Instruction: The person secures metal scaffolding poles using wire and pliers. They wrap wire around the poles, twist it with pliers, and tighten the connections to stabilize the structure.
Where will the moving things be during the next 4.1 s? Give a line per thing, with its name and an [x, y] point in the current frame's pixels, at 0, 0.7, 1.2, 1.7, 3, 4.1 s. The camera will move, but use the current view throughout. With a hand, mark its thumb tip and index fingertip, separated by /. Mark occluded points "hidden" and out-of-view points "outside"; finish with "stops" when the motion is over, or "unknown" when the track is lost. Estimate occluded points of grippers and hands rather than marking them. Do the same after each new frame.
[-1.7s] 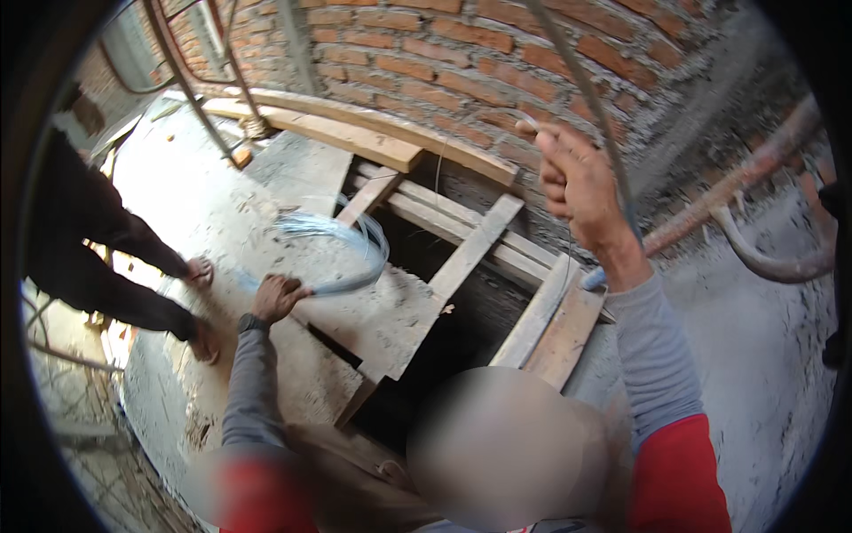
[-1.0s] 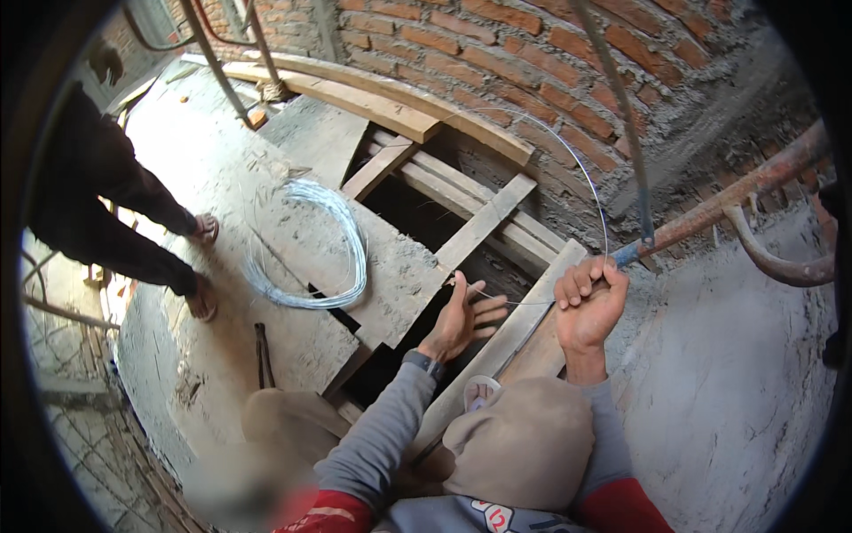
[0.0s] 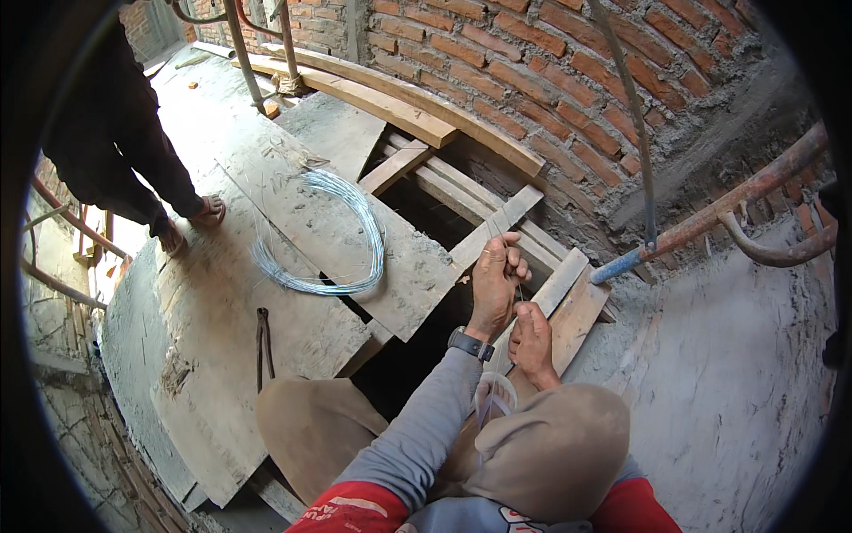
strand of tie wire: [516, 290] [504, 310] [513, 291] [638, 289] [642, 268] [640, 261]
left hand: [492, 239]/[515, 237] [464, 225]/[483, 245] [454, 212]/[473, 233] [576, 256]/[578, 260] [645, 253]/[633, 269] [645, 251]/[642, 270]
right hand: [523, 305]/[509, 314] [499, 340]/[475, 363] [536, 338]/[553, 359] [625, 320]/[624, 311] [646, 271]/[644, 277] [672, 235]/[662, 225]

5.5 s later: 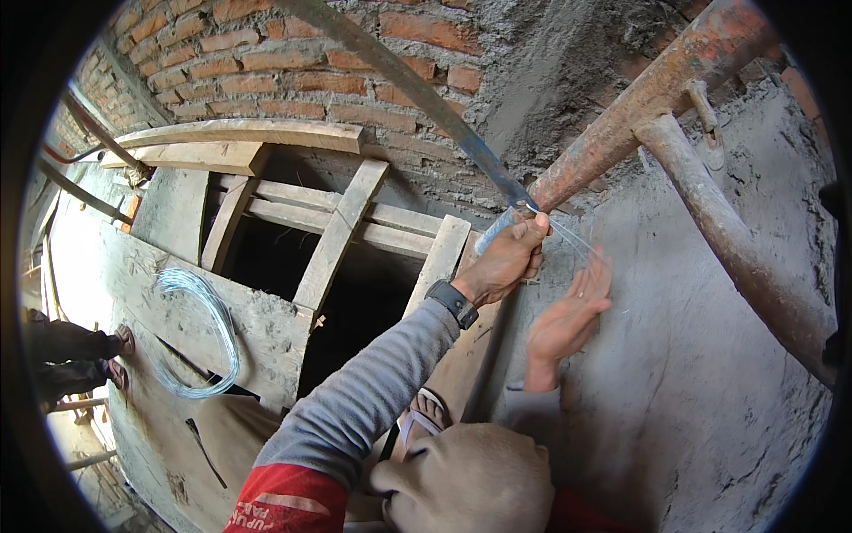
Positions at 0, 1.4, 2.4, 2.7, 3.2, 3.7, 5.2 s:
strand of tie wire: [559, 228] [532, 213] [535, 214] [534, 212] [535, 212] [536, 218] [528, 224]
left hand: [545, 217]/[552, 240] [495, 197]/[498, 203] [510, 139]/[517, 142] [495, 131]/[501, 134] [512, 181]/[520, 181] [489, 209]/[506, 223] [534, 223]/[533, 248]
right hand: [607, 309]/[604, 264] [483, 149]/[496, 175] [512, 113]/[512, 151] [531, 149]/[521, 161] [535, 162]/[527, 164] [527, 160]/[523, 188] [542, 272]/[537, 261]

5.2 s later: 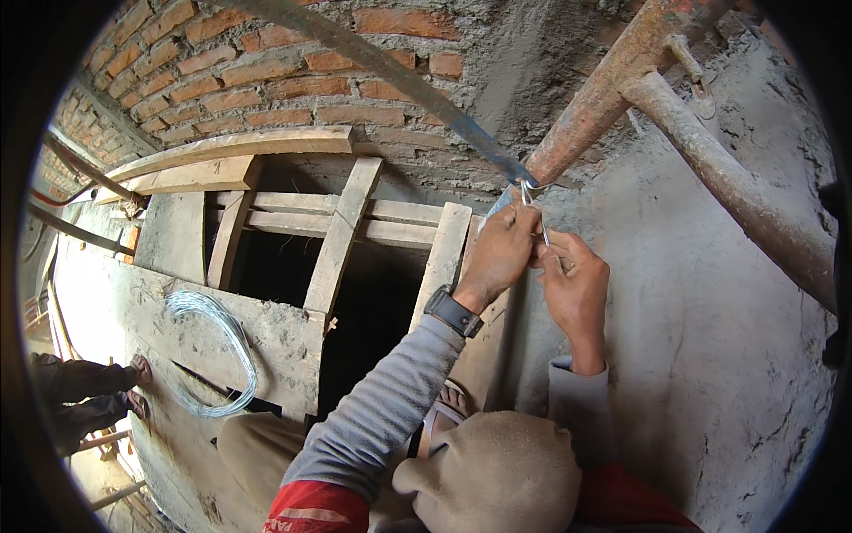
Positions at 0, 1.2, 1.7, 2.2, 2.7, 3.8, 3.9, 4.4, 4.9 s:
dark steel pliers: hidden hidden [222, 464] hidden hidden [229, 451] [218, 458] [325, 350] [502, 296]
left hand: [534, 199]/[536, 224] [547, 207]/[538, 228] [552, 199]/[553, 211] [542, 196]/[544, 216] [555, 207]/[540, 217] [232, 452]/[225, 460] [220, 450]/[215, 459] [359, 311]/[358, 303] [518, 171]/[525, 153]
right hand: [548, 246]/[542, 237] [547, 236]/[547, 217] [540, 237]/[546, 222] [552, 203]/[542, 213] [551, 219]/[538, 217] [563, 202]/[534, 201] [533, 235]/[521, 231] [367, 343]/[387, 298] [505, 302]/[501, 274]

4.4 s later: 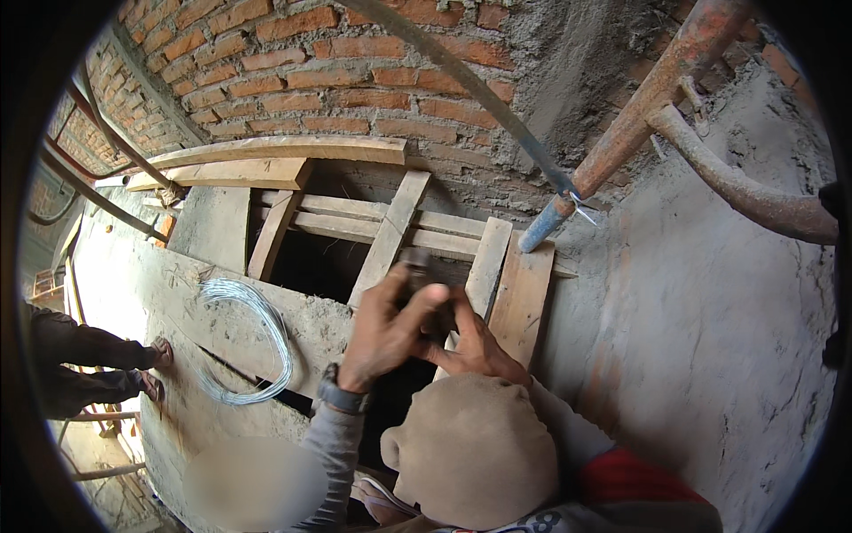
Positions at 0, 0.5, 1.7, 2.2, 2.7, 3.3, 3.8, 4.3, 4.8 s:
dark steel pliers: [429, 296] [562, 271] [591, 268] [580, 266] [578, 259] [583, 255] [583, 255] [583, 251] [575, 258]
left hand: [428, 291]/[423, 288] [562, 186]/[567, 171] [553, 188]/[551, 175] [553, 187]/[557, 170] [558, 180]/[561, 172] [559, 241]/[561, 252] [555, 239]/[563, 250] [557, 235]/[564, 247] [582, 243]/[574, 266]
right hand: [425, 327]/[445, 288] [549, 298]/[545, 273] [604, 266]/[571, 268] [565, 278]/[576, 280] [568, 275]/[542, 278] [582, 275]/[556, 259] [575, 274]/[554, 259] [558, 270]/[538, 276] [543, 316]/[546, 307]

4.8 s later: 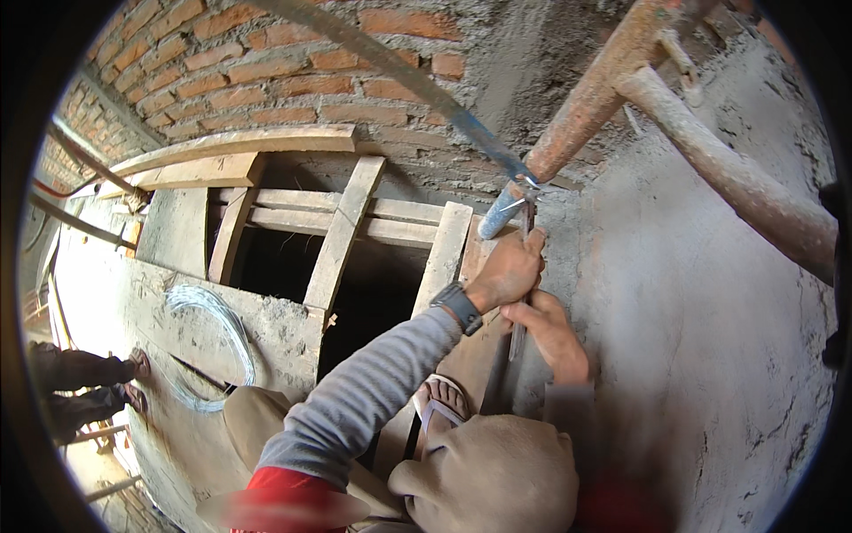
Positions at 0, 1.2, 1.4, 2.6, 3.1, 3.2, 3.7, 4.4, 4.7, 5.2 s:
strand of tie wire: [528, 184] [552, 219] [554, 217] [539, 190] [529, 192] stops
dark steel pliers: [524, 260] [558, 232] [560, 233] [537, 265] [520, 272] [528, 266] [544, 260] [521, 259] [524, 267] [608, 244]
left hand: [546, 232]/[537, 257] [463, 69]/[465, 96] [464, 69]/[475, 91] [467, 63]/[474, 77] [465, 63]/[470, 82] [465, 63]/[480, 74] [465, 62]/[479, 74] [446, 92]/[472, 110] [491, 161]/[520, 173] [527, 178]/[533, 190]
right hand: [501, 314]/[506, 302] [540, 220]/[548, 213] [541, 219]/[549, 210] [521, 306]/[520, 299] [536, 309]/[507, 323] [527, 322]/[501, 310] [522, 296]/[540, 298] [522, 304]/[494, 295] [536, 335]/[511, 310] [575, 292]/[568, 271]

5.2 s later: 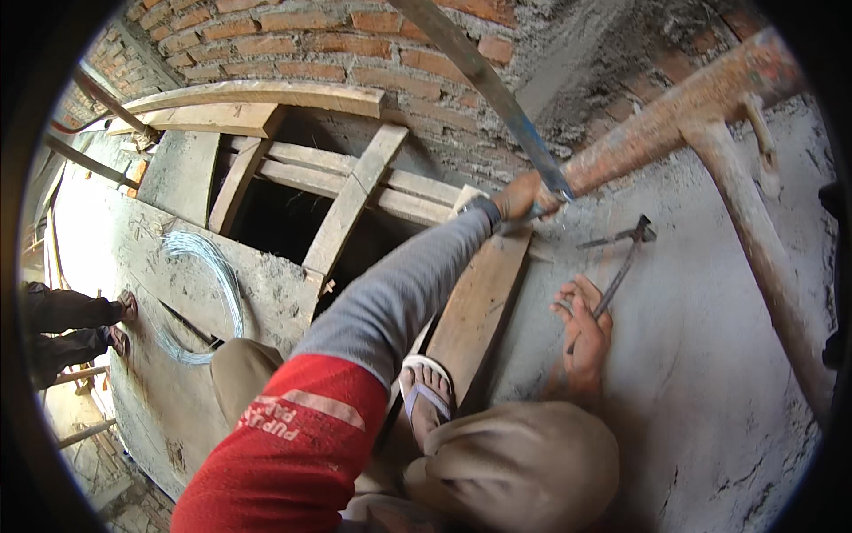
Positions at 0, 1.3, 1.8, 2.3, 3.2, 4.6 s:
coil of silver wire: [230, 293] [230, 293] [230, 293] [230, 293] [226, 352] [190, 482]
dark steel pliers: [619, 260] [185, 142] hidden hidden [222, 430] [222, 430]
left hand: [553, 179]/[555, 191] outside outside unknown
right hand: [580, 302]/[576, 280] [217, 173]/[210, 140] unknown

